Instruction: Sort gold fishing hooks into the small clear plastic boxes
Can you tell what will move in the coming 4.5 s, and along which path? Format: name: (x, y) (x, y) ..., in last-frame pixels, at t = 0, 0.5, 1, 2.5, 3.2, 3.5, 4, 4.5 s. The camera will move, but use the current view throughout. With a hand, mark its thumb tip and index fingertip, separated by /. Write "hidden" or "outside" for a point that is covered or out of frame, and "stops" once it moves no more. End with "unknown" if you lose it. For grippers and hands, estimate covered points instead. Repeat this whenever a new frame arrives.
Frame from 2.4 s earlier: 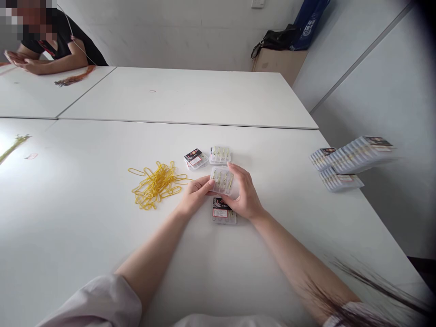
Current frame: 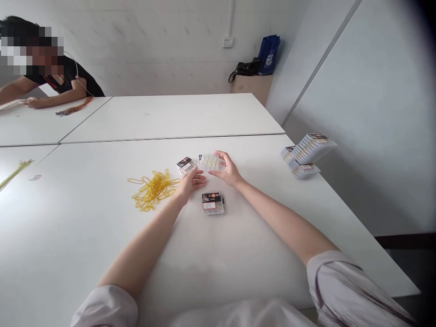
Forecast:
small clear plastic hook box with black label: (208, 162) (206, 167) (208, 169) (204, 171) (206, 173) stops
left hand: (197, 165)/(201, 173) (203, 173)/(206, 169) (203, 172)/(208, 169) (208, 174)/(204, 171) (210, 179)/(209, 174) stops
right hand: (207, 172)/(213, 153) (208, 178)/(206, 167) (210, 178)/(205, 170) (217, 173)/(209, 164) (211, 175)/(219, 184) (209, 178)/(211, 187) (210, 179)/(218, 187) (209, 179)/(217, 187)

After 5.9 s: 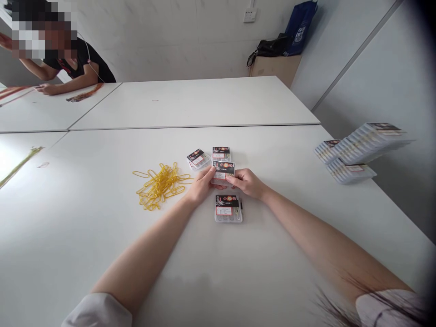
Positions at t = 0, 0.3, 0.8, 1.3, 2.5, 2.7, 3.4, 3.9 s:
left hand: (218, 166)/(224, 172) (223, 170)/(228, 175) (222, 169)/(226, 173) (226, 176)/(226, 171) stops
right hand: (224, 178)/(227, 187) (226, 173)/(224, 185) (234, 163)/(226, 183) (228, 168)/(230, 183) stops

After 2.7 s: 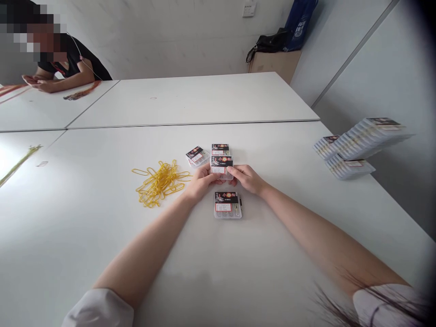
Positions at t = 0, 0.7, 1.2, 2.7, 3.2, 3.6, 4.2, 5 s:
small clear plastic hook box with black label: (221, 166) (221, 167) (221, 167) (221, 168) (221, 167) (221, 167) (227, 158) (227, 159)
left hand: (224, 174)/(223, 169) (222, 173)/(223, 169) (222, 174)/(223, 169) (223, 174)/(223, 170) (223, 174)/(223, 169) (223, 174)/(223, 169) (223, 173)/(221, 164) (220, 165)/(223, 170)
right hand: (226, 167)/(229, 181) (225, 167)/(229, 181) (225, 168)/(228, 181) (225, 168)/(226, 181) (225, 168)/(227, 180) (225, 168)/(229, 182) (233, 161)/(235, 176) (235, 158)/(236, 174)

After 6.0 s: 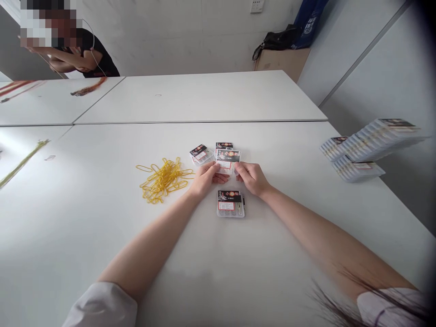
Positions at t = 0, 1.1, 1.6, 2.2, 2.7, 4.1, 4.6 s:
small clear plastic hook box with black label: (228, 162) (225, 163) (227, 163) (229, 161) (232, 165) (224, 170) (230, 171)
left hand: (221, 164)/(225, 169) (218, 158)/(223, 166) (222, 163)/(220, 157) (221, 162)/(229, 165) (227, 169)/(236, 163) (229, 172)/(224, 158) (226, 167)/(229, 161)
right hand: (235, 163)/(239, 178) (224, 177)/(227, 167) (223, 179)/(229, 153) (225, 174)/(235, 149) (224, 176)/(232, 150) (232, 173)/(227, 175) (234, 161)/(226, 161)

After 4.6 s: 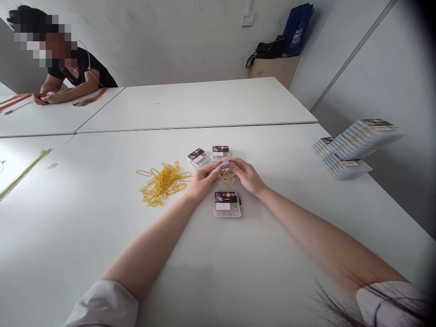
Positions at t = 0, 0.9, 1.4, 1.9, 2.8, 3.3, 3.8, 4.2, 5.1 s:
small clear plastic hook box with black label: (226, 173) (217, 169) (218, 163) (218, 165) (219, 166) stops
left hand: (222, 169)/(225, 163) (208, 161)/(212, 160) (222, 171)/(222, 161) (224, 175)/(220, 163) (222, 179)/(221, 165) (224, 180)/(222, 165) (221, 180)/(223, 168) (224, 179)/(223, 169) (225, 179)/(223, 169)
right hand: (230, 163)/(222, 163) (225, 180)/(222, 182) (225, 174)/(223, 178) (225, 171)/(231, 182) (223, 175)/(221, 171) (223, 175)/(221, 170) (223, 177)/(219, 168) stops

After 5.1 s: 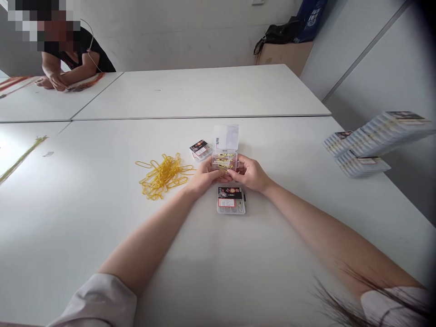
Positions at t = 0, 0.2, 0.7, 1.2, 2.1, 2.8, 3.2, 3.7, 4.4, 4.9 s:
left hand: (230, 173)/(227, 163) (230, 172)/(227, 161) (230, 172)/(227, 163) (233, 173)/(228, 163) (233, 171)/(228, 163) (224, 175)/(227, 160) (222, 171)/(227, 160) (223, 172)/(227, 161) (219, 174)/(228, 162) (219, 168)/(229, 162)

